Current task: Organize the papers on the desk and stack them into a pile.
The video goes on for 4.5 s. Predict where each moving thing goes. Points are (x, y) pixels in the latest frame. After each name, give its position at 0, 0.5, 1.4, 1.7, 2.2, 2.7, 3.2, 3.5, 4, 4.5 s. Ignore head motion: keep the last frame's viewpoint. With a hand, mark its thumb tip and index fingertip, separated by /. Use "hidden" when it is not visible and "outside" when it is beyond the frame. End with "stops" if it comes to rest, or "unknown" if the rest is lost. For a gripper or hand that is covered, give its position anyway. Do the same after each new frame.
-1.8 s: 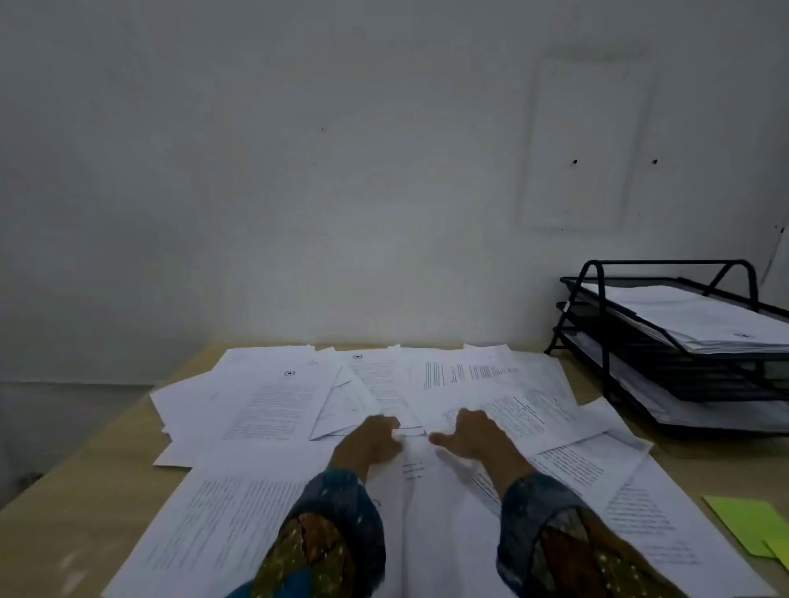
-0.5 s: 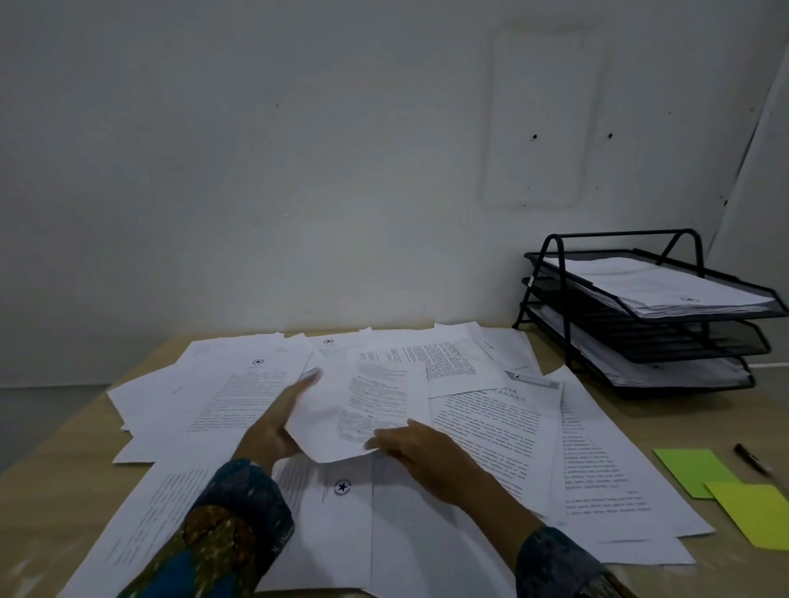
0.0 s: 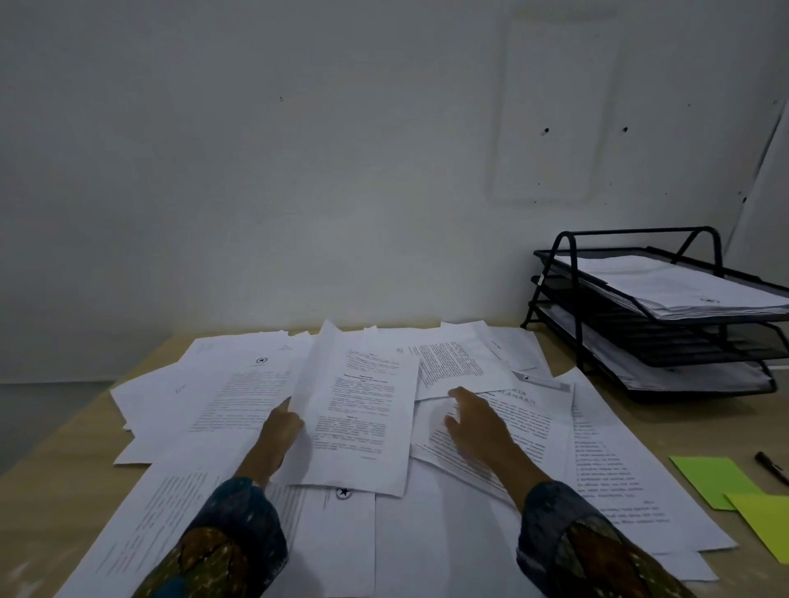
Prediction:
white sheet with short printed paragraphs: (354, 409) (348, 407) (362, 403) (340, 446) hidden hidden hidden hidden hidden hidden
white sheet with dense text: (449, 361) (436, 358) (386, 336) (384, 401) (362, 407) (345, 402) (340, 402) (342, 408) hidden hidden
sheet with grey banner headed BAB II: (518, 432) (518, 432) (518, 432) (518, 432) (518, 432) (518, 432) (496, 420) (504, 417) (376, 413) (358, 415)
left hand: (300, 420)/(299, 401) (295, 416)/(302, 404) (314, 438)/(313, 417) (330, 424)/(336, 422) (354, 409)/(354, 407) (300, 422)/(296, 401) (291, 429)/(278, 407) (293, 430)/(280, 411) (322, 418)/(321, 418) (318, 426)/(323, 419)
right hand: (447, 415)/(450, 389) (443, 401)/(433, 389) (408, 334)/(396, 323) (336, 399)/(340, 379) (344, 377)/(336, 376) (407, 421)/(424, 377) (441, 454)/(442, 412) (463, 390)/(460, 376) (363, 425)/(350, 410) (325, 453)/(341, 419)

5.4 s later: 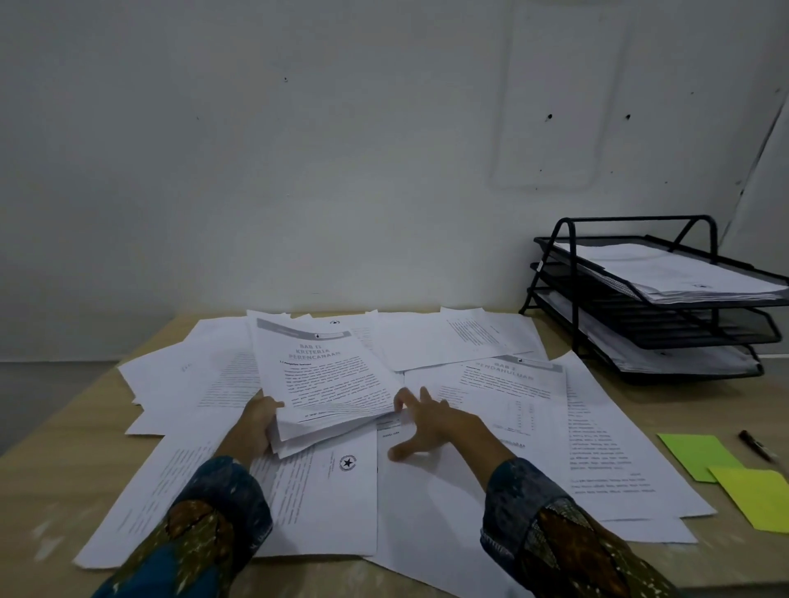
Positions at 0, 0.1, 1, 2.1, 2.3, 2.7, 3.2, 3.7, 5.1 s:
blank white sheet: (434, 512) (432, 508) (437, 444) (387, 479) (394, 473) (399, 474) (401, 473) hidden hidden
sheet with grey banner and small table: (512, 409) (512, 409) (533, 387) (364, 399) (351, 398) (350, 399) (351, 397) (351, 395) hidden
sheet with grey banner headed BAB I: hidden hidden hidden (510, 404) (510, 404) (510, 404) (508, 398) (504, 415) (357, 383)
left hand: (284, 407)/(280, 391) (282, 406)/(280, 391) (293, 404)/(293, 383) (321, 393)/(319, 377) (297, 403)/(292, 389) (297, 405)/(288, 384) (298, 401)/(286, 383) (299, 401)/(286, 381) (310, 392)/(301, 376)
right hand: (389, 457)/(399, 414) (407, 446)/(399, 431) (434, 359)/(427, 360) (393, 388)/(381, 351) (421, 409)/(419, 371) (448, 461)/(423, 398) (450, 465)/(436, 421) (449, 412)/(441, 395) (417, 372)/(426, 352)

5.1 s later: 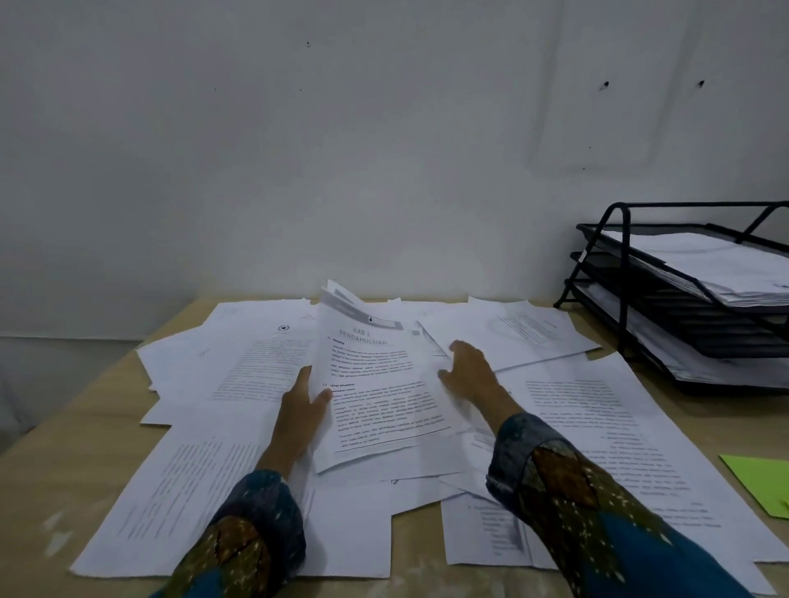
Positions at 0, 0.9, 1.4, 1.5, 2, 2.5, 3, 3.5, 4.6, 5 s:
sheet with grey banner headed BAB I: (380, 385) (376, 382) (369, 428) (371, 434) hidden hidden hidden hidden hidden hidden
mostly blank sheet with one paragraph: (499, 337) (463, 328) (376, 357) (372, 363) (379, 382) (381, 383) (365, 383) hidden hidden hidden
white sheet with long paragraphs: (610, 438) (610, 438) (610, 438) (610, 438) (610, 438) (616, 435) (424, 401) (390, 387) (381, 389) (379, 394)
sheet with red logo and header line: hidden hidden hidden hidden hidden hidden (599, 471) (599, 471) (614, 455) (530, 404)
left hand: (328, 388)/(320, 370) (327, 387)/(319, 372) (302, 368)/(316, 365) (299, 361)/(312, 361) (321, 393)/(315, 368) (322, 397)/(317, 370) (325, 398)/(318, 370) (357, 385)/(322, 364) (326, 397)/(321, 371) (328, 396)/(323, 371)
right hand: (443, 370)/(453, 349) (460, 343)/(449, 344) (424, 386)/(424, 412) (429, 394)/(436, 418) (487, 391)/(514, 373) (516, 410)/(518, 409) (416, 349)/(411, 353) (356, 364)/(350, 368) (494, 418)/(506, 405) (469, 343)/(471, 342)

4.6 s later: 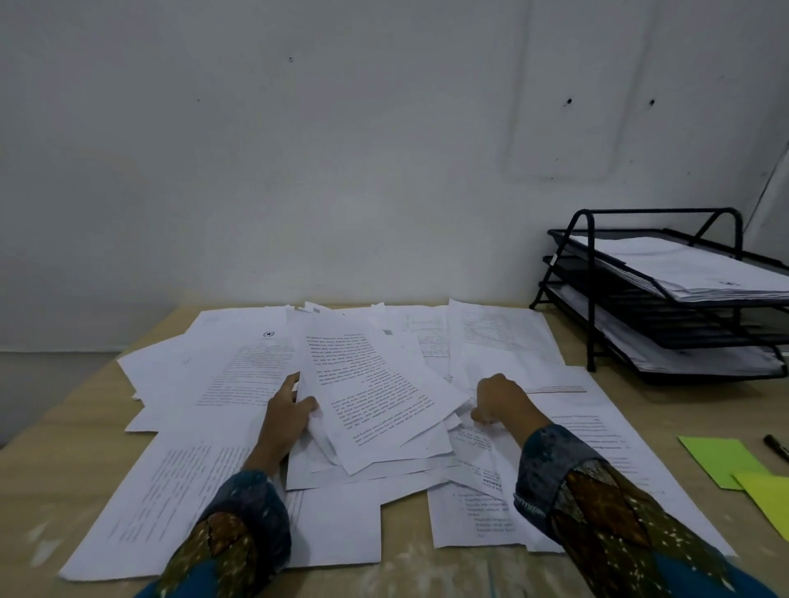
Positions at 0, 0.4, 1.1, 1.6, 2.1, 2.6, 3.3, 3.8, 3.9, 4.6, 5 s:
sheet with red logo and header line: (586, 438) (509, 393) (383, 381) (369, 387) (370, 387) (372, 388) (317, 359) (324, 316) (325, 306) (309, 262) (309, 240)
letter with yellow-green crest: hidden (529, 420) (529, 420) (529, 420) (529, 420) (495, 367) (414, 404) (411, 391) (416, 383) (412, 316) (415, 294)
left hand: (315, 399)/(310, 373) (317, 398)/(312, 374) (349, 387)/(312, 365) (329, 403)/(311, 373) (326, 401)/(309, 371) (326, 402)/(309, 372) (354, 395)/(316, 377) (354, 377)/(324, 347) (356, 373)/(327, 343) (361, 308)/(343, 293) (334, 262)/(336, 266)
right hand: (478, 413)/(488, 401) (452, 342)/(454, 341) (345, 367)/(344, 368) (441, 363)/(424, 354) (451, 367)/(460, 363) (472, 331)/(472, 309) (354, 392)/(352, 384) (459, 353)/(481, 351) (462, 338)/(481, 344) (456, 282)/(460, 275) (463, 268)/(475, 252)

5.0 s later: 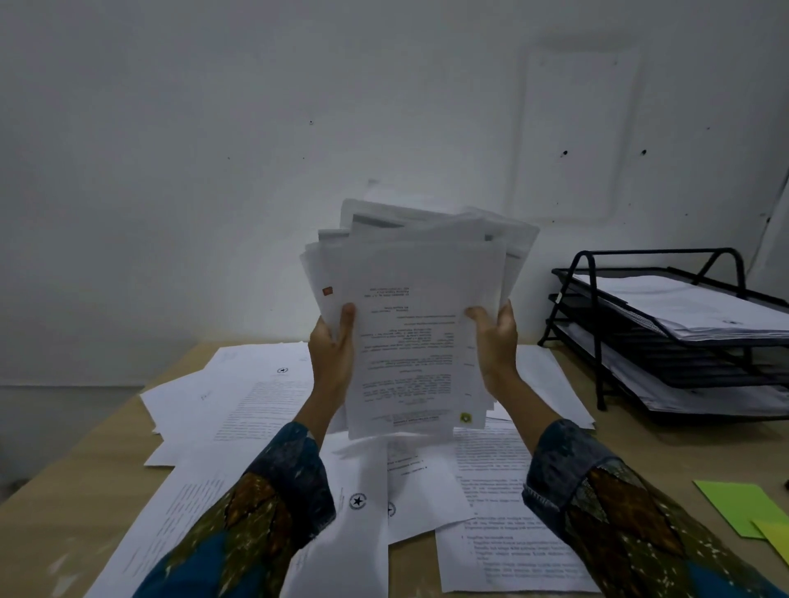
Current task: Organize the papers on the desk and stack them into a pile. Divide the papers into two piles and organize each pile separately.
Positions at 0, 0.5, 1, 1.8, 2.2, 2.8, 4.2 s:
letter with yellow-green crest: (417, 339) (416, 352) (415, 328) (426, 358) (437, 436) (443, 433) (505, 489)
text sheet with star emblem: (216, 518) (216, 518) (216, 518) (216, 518) (265, 521) (296, 395) (432, 436)
left hand: (347, 303)/(349, 307) (356, 294)/(355, 294) (364, 308)/(367, 310) (363, 420)/(349, 402) (301, 498)/(316, 444) (259, 325)/(265, 322) (314, 433)/(273, 410)
right hand: (468, 308)/(480, 292) (477, 292)/(476, 296) (473, 312)/(478, 316) (483, 365)/(480, 353) (493, 429)/(491, 422) (495, 429)/(495, 421) (486, 447)/(489, 441)

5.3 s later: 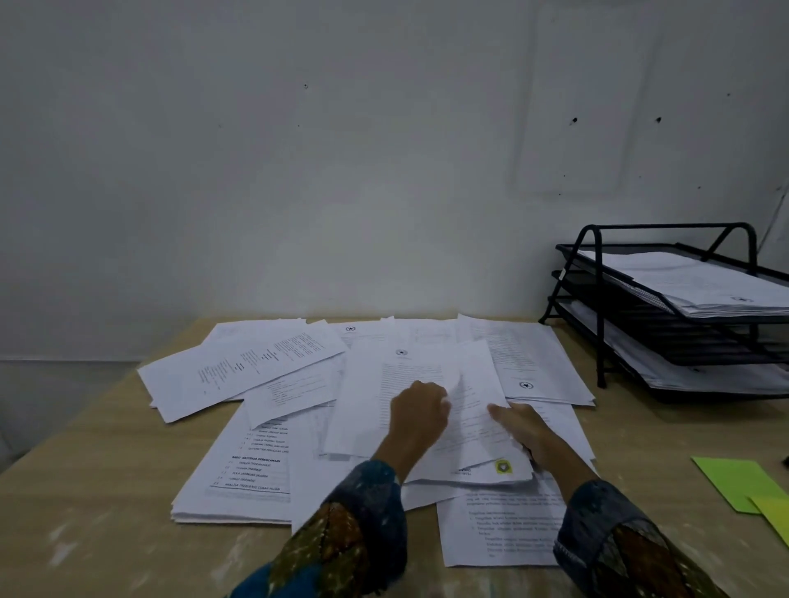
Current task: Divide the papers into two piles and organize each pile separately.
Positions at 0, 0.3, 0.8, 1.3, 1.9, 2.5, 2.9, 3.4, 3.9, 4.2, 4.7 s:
text sheet with round emblem: (397, 397) (428, 404) (431, 406) (431, 404) (429, 402) (451, 407) hidden hidden hidden hidden hidden
sheet with centred list text: (238, 367) (238, 367) (238, 367) (236, 365) (238, 360) (357, 381) (434, 392) (437, 405) (436, 404) (449, 432) hidden
sheet with faint printed table: (296, 391) (296, 391) (296, 391) (296, 391) (296, 391) (296, 391) (296, 391) (312, 376) (326, 356) (396, 351) (428, 392)
left hand: (451, 386)/(437, 409) (494, 433)/(478, 435) (300, 418)/(287, 377) (256, 386)/(247, 369) (235, 395)/(219, 381) (406, 389)/(402, 396) (486, 416)/(481, 422) (303, 417)/(301, 379) (329, 379)/(322, 373) (369, 405)/(394, 390) (406, 419)/(403, 404)
right hand: (488, 404)/(489, 411) (468, 400)/(480, 419) (484, 420)/(490, 422) (481, 419)/(486, 421) (478, 415)/(486, 417) (478, 416)/(486, 418) (470, 410)/(487, 419) (460, 421)/(488, 421) (465, 421)/(487, 421) stops

